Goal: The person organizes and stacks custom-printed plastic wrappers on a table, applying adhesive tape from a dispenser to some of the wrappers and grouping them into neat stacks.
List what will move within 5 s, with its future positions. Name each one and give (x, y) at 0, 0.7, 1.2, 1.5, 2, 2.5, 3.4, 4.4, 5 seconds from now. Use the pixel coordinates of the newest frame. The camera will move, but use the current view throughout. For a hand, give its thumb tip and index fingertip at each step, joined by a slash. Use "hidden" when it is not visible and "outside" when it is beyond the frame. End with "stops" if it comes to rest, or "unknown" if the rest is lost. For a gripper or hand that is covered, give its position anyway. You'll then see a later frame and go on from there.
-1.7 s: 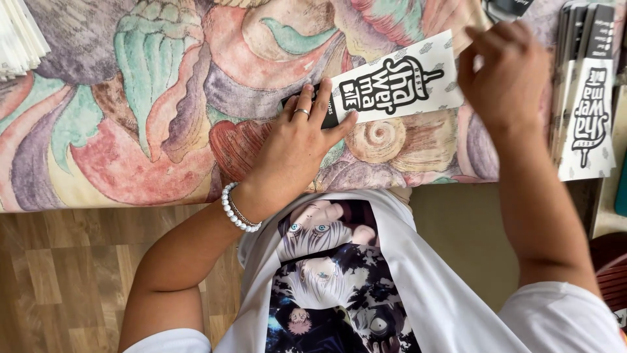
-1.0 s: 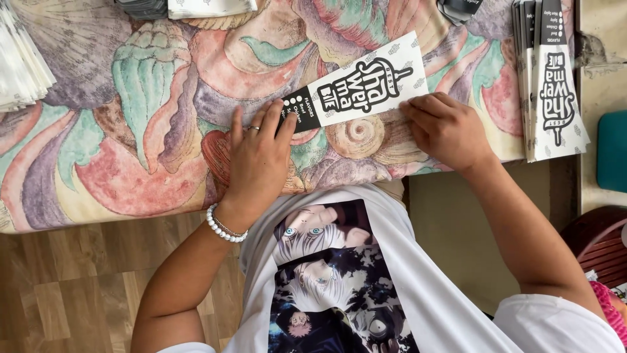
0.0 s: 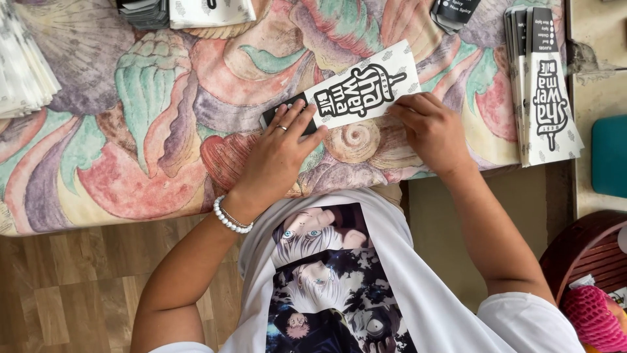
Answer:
folded printed shawarma wrapper: (348, 95) (349, 96) (348, 95) (347, 92) (344, 97) (361, 91) (422, 112) (569, 73) (569, 73)
left hand: (303, 142)/(325, 130) (298, 134)/(318, 125) (303, 131)/(321, 122) (306, 138)/(338, 116) (281, 137)/(291, 116) (311, 100)/(302, 101) (374, 88)/(372, 57) outside outside
right hand: (400, 110)/(392, 113) (393, 105)/(386, 104) (375, 67)/(358, 66) (416, 67)/(403, 58) (407, 113)/(403, 117) (400, 116)/(400, 106) (416, 81)/(432, 90) outside outside

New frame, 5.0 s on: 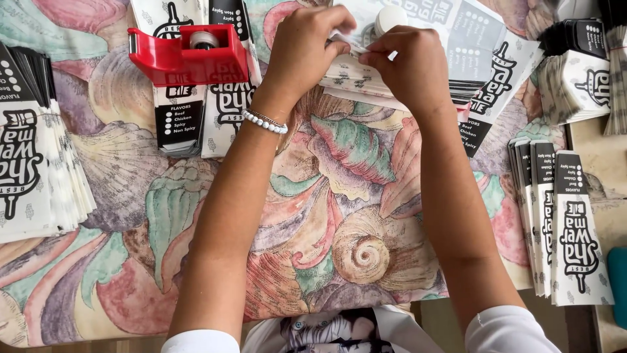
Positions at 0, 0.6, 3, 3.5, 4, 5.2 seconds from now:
printed shawarma wrapper sheet: (426, 29) (421, 30) (412, 36) (440, 14) hidden (390, 157)
small white bottle: (389, 21) (389, 21) hidden (372, 46) (407, 10) (407, 10)
left hand: (349, 47)/(349, 31) (349, 48)/(333, 27) (349, 36)/(330, 35) outside unknown
right hand: (360, 52)/(367, 53) (371, 33)/(379, 39) unknown

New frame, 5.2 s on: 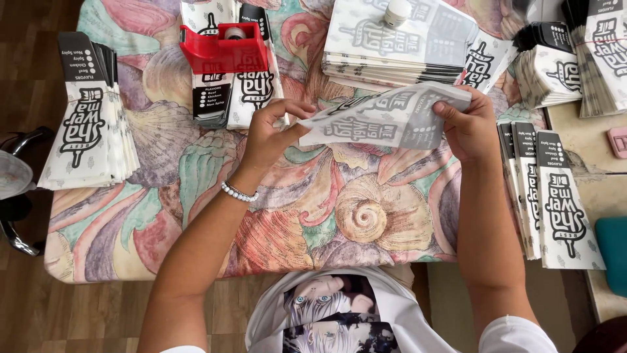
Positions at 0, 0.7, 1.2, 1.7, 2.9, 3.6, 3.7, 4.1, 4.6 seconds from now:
printed shawarma wrapper sheet: (382, 118) (362, 110) (359, 103) (359, 104) (359, 104) (347, 105) (348, 105) (357, 191) (348, 198)
left hand: (315, 126)/(310, 114) (308, 112)/(311, 100) (308, 116)/(314, 106) (309, 118)/(311, 105) (308, 114)/(312, 119) (305, 121)/(308, 111) (306, 122)/(309, 112) (297, 192)/(290, 170) (301, 147)/(304, 145)
right hand: (430, 106)/(441, 93) (413, 110)/(425, 88) (411, 111)/(422, 83) (404, 115)/(420, 76) (389, 116)/(398, 108) (373, 69)/(376, 62) (373, 67)/(374, 68) (363, 134)/(360, 134) (346, 152)/(346, 152)

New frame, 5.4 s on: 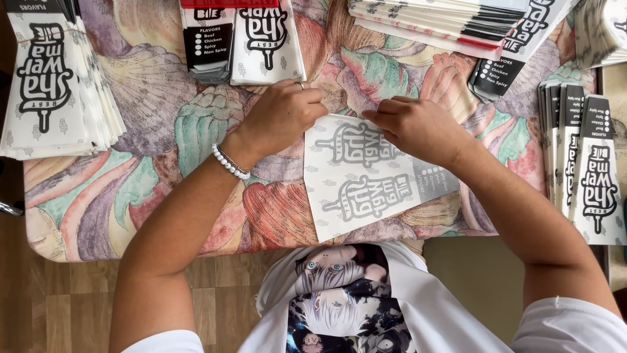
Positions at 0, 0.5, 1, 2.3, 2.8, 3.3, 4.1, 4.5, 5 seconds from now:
left hand: (319, 109)/(320, 115) (324, 111)/(322, 121) (290, 113)/(293, 118) (333, 139)/(353, 118) (340, 139)/(366, 125) (344, 140)/(373, 126) (337, 129)/(351, 125) (339, 131)/(358, 126) (383, 150)/(380, 123)
right hand: (381, 125)/(373, 122) (373, 127)/(367, 126) (375, 126)/(357, 123) (436, 135)/(418, 132) (436, 137)/(404, 131) (453, 139)/(451, 144) (437, 149)/(430, 141) (380, 141)/(374, 135) (448, 142)/(446, 141)

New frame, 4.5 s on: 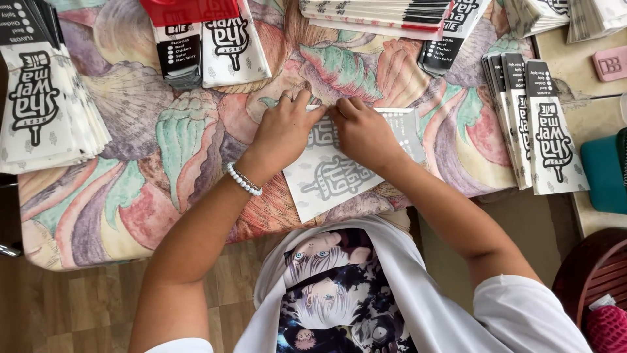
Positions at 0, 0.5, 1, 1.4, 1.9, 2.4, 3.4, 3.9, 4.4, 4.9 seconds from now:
printed shawarma wrapper sheet: (348, 159) (345, 156) (385, 112) (361, 62) (356, 108) (339, 85) (350, 91) (355, 107) (355, 103) (353, 97)
left hand: (305, 119)/(322, 112) (349, 133)/(343, 108) (355, 97)/(350, 90) (331, 90)/(327, 70) (303, 104)/(292, 76) (282, 92)/(282, 84) (298, 117)/(295, 107) (300, 139)/(301, 139) (298, 137)/(301, 138) (295, 136)/(292, 132)
right hand: (344, 123)/(338, 119) (405, 117)/(404, 117) (445, 103)/(474, 46) (392, 84)/(390, 87) (355, 77)/(355, 72) (314, 144)/(317, 147) (327, 99)/(330, 98) (334, 132)/(336, 133) (336, 133)/(329, 112) (339, 107)/(334, 108)

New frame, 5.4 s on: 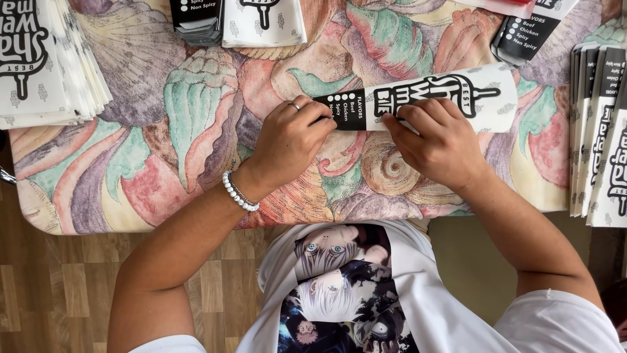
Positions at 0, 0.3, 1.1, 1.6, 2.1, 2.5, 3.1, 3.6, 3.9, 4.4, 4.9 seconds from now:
left hand: (329, 124)/(329, 127) (328, 124)/(330, 126) (328, 128)/(340, 125) (333, 128)/(337, 122) (334, 135)/(345, 124) (334, 127)/(343, 117) (328, 126)/(344, 119) (328, 122)/(345, 120) (329, 128)/(356, 119) (329, 125)/(358, 119) (332, 127)/(362, 119)
right hand: (391, 120)/(394, 124) (382, 127)/(385, 127) (392, 125)/(389, 126) (412, 124)/(408, 126) (383, 126)/(380, 127) (448, 125)/(446, 126) (457, 122)/(452, 125) (462, 123)/(456, 128) (464, 123)/(458, 128) (460, 124)/(455, 126) (365, 90)/(376, 101)

